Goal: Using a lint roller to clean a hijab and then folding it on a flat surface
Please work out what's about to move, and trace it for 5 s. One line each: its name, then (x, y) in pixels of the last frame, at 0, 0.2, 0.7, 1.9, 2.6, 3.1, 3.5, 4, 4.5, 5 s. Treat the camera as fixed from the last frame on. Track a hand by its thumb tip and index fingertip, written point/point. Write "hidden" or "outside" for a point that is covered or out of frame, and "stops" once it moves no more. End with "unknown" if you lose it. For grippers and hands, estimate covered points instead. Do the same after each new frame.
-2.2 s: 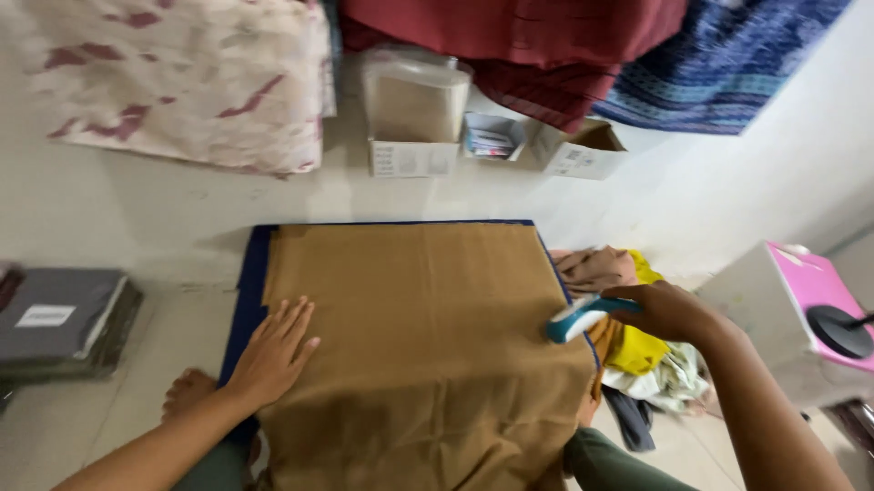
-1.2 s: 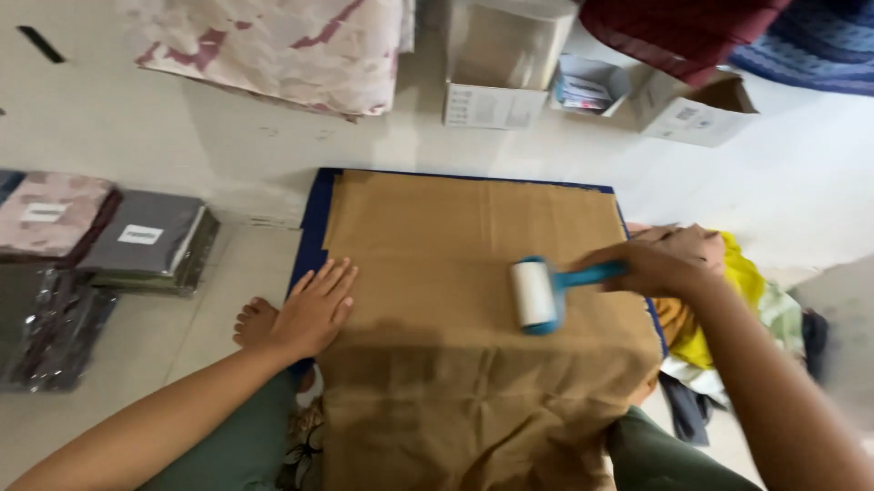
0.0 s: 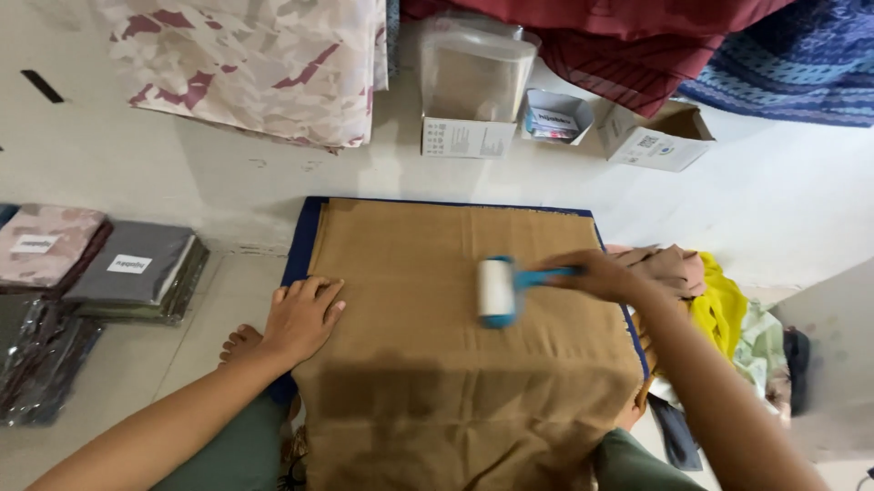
teal lint roller: (513, 286) (619, 308) (434, 258) (456, 229) (603, 312) (535, 209) (586, 292) (584, 236) (607, 271) (488, 305)
left hand: (342, 301)/(339, 286) (344, 303)/(341, 283) (348, 301)/(339, 273) (346, 302)/(334, 267) (347, 303)/(337, 267) (344, 301)/(335, 266) (345, 301)/(336, 267) (345, 301)/(336, 266) (344, 301)/(335, 266) (368, 322)/(364, 284)
right hand: (547, 281)/(541, 267) (654, 307)/(650, 301) (462, 253)/(457, 240) (484, 231)/(479, 216) (616, 287)/(628, 301) (550, 211)/(552, 210) (615, 278)/(619, 286) (608, 234)/(608, 245) (662, 265)/(636, 264) (529, 305)/(507, 284)

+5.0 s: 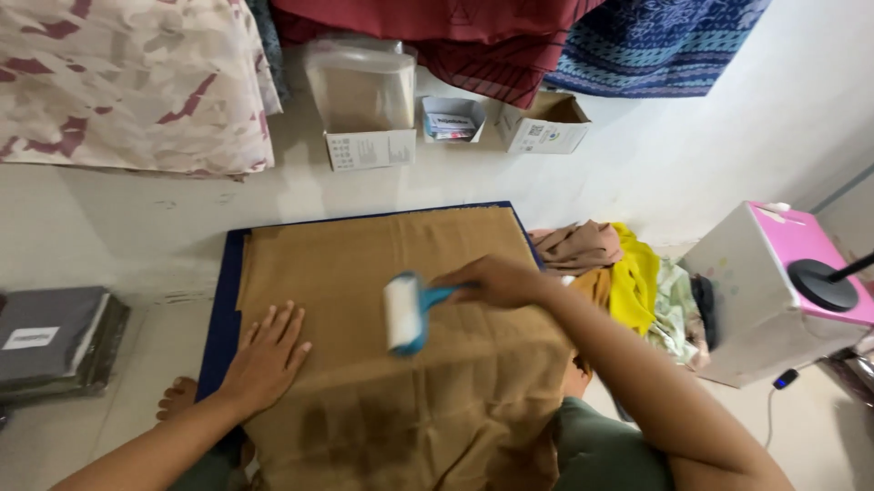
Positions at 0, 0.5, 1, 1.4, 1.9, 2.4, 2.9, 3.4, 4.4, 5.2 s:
teal lint roller: (419, 306) (492, 312) (585, 305) (593, 165) (572, 124) (568, 132) stops
brown hijab: (403, 352) (403, 352) (403, 352) (403, 352) (403, 352) (403, 352) (407, 384) (415, 381) (414, 307) (392, 280)
right hand: (456, 298)/(434, 283) (522, 299)/(502, 291) (615, 289)/(598, 285) (639, 188)/(626, 169) (587, 146)/(589, 135) (590, 223)/(581, 225) (589, 380)/(573, 365) (565, 385)/(592, 385) (552, 193)/(560, 203) (505, 203)/(514, 197)

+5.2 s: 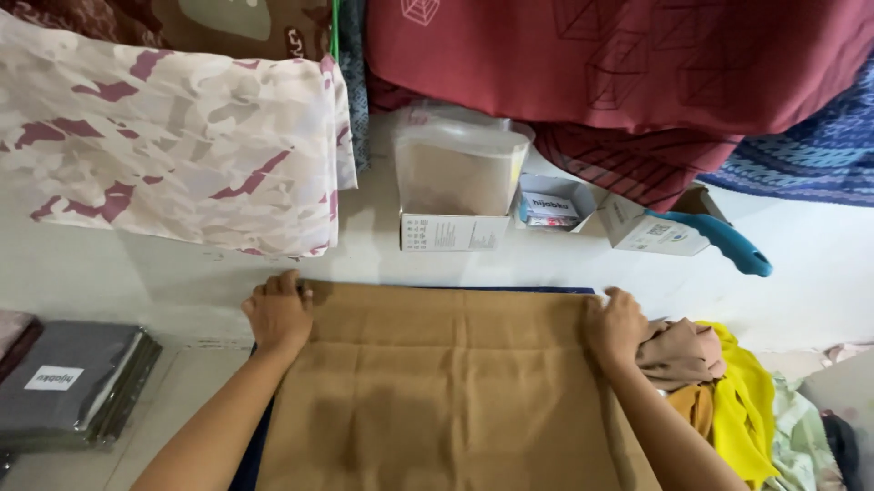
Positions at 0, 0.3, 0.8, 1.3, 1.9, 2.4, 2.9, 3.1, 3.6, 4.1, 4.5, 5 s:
teal lint roller: (707, 228) (707, 228) (707, 228) (707, 228) (674, 212) (713, 197) (397, 411) (313, 376) (399, 430) (360, 325) (359, 325) (421, 406)
brown hijab: (451, 389) (444, 406) (456, 433) (452, 460) (448, 453) (425, 449) (436, 446) stops
left hand: (307, 293)/(295, 281) (423, 333)/(414, 306) (349, 337)/(336, 307) (319, 430)/(322, 378) (279, 413)/(260, 432) (271, 425)/(257, 411) (265, 433)/(258, 416) (256, 445)/(253, 421) (252, 449)/(254, 425) (300, 422)/(285, 377) stops
right hand: (598, 296)/(610, 289) (446, 348)/(442, 314) (556, 353)/(570, 326) (611, 434)/(612, 383) (696, 188)/(689, 193) (797, 245)/(788, 220) (430, 432)/(414, 396) (350, 397)/(327, 370) (421, 439)/(406, 406) (387, 357)/(382, 320) (385, 358)/(377, 318) (441, 434)/(444, 387)

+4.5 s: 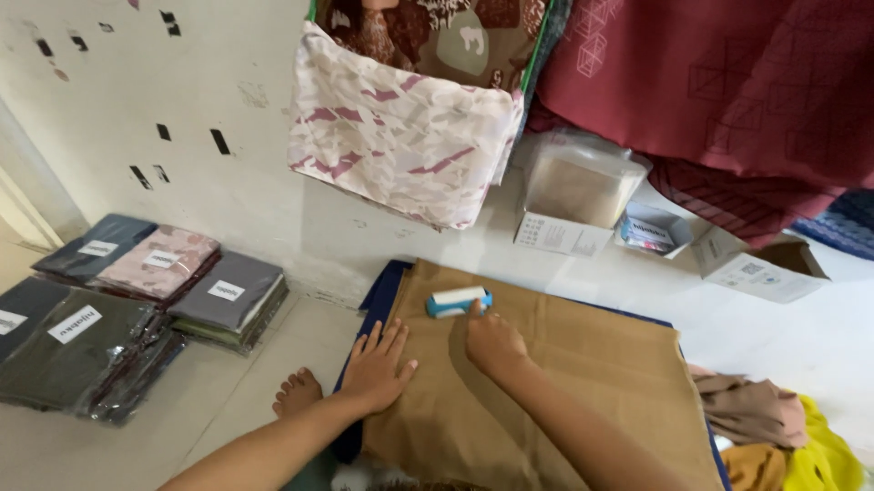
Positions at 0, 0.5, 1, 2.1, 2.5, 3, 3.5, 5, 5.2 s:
teal lint roller: (463, 304) (510, 374) (497, 292) (543, 298) (567, 420) (583, 324) (592, 362) (656, 417) (659, 345)
right hand: (483, 333)/(480, 301) (527, 397)/(532, 363) (508, 323)/(514, 292) (555, 329)/(561, 299) (615, 438)/(598, 425) (600, 340)/(607, 318) (626, 379)/(625, 369) (706, 434)/(696, 435) (686, 372)/(693, 346)

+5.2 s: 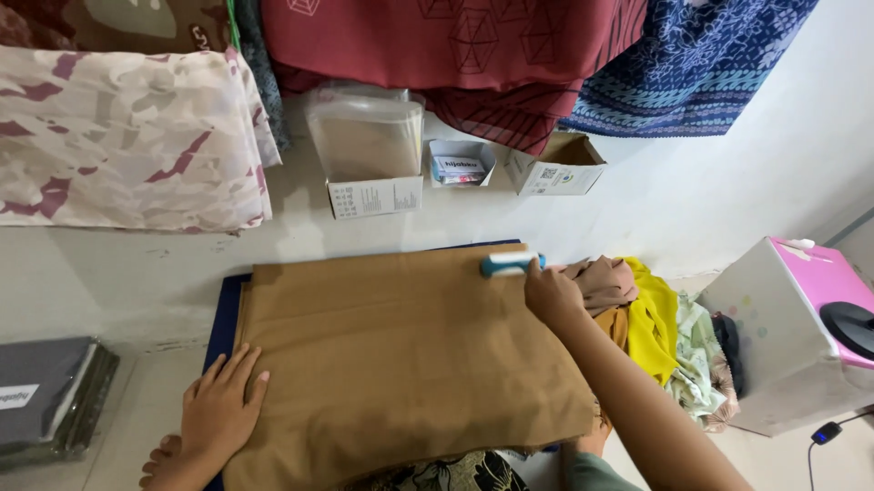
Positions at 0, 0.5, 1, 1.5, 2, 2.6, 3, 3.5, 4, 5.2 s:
teal lint roller: (516, 265) (547, 295) (439, 356) (349, 375) (549, 346) (582, 258) (598, 152) (584, 167) stops
brown hijab: (403, 359) (403, 359) (403, 359) (403, 359) (403, 359) (403, 359) (403, 359) (403, 359) (412, 375) (409, 317)
left hand: (266, 377)/(257, 348) (267, 376)/(258, 345) (285, 389)/(280, 357) (271, 395)/(274, 360) (272, 392)/(272, 357) (276, 389)/(272, 352) (303, 369)/(286, 333) (262, 397)/(250, 375) (259, 448)/(209, 469) (225, 340)/(212, 346)
right hand: (539, 281)/(540, 256) (563, 304)/(567, 301) (469, 360)/(449, 336) (380, 377)/(352, 356) (574, 355)/(550, 331) (628, 279)/(612, 246) (615, 191)/(625, 158) (604, 270)/(598, 282) (600, 431)/(594, 431) (595, 310)/(592, 314)

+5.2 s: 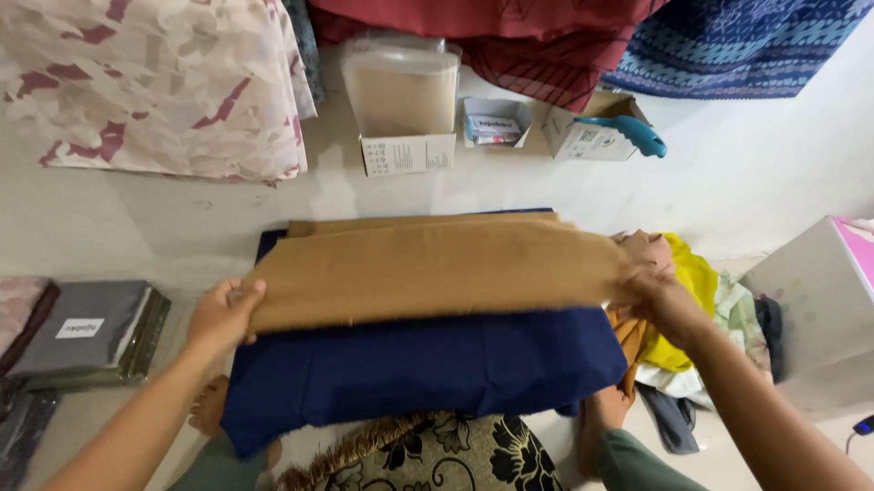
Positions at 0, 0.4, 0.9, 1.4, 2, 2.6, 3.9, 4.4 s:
teal lint roller: (625, 128) (625, 128) (625, 128) (628, 107) (469, 343) (320, 333) (516, 323) (579, 322)
brown hijab: (434, 270) (427, 308) (417, 312) stops
left hand: (263, 282)/(252, 288) (272, 350)/(262, 351) (271, 343)/(252, 314) (289, 348)/(287, 320) (292, 367)/(297, 341) (271, 381)/(271, 347) (313, 367)/(313, 329) (313, 366)/(315, 328)
right hand: (624, 275)/(620, 280) (598, 352)/(607, 365) (703, 137)/(674, 159) (652, 121)/(663, 102) (518, 351)/(491, 332) (337, 341)/(337, 326) (549, 325)/(526, 306) (607, 324)/(591, 310)

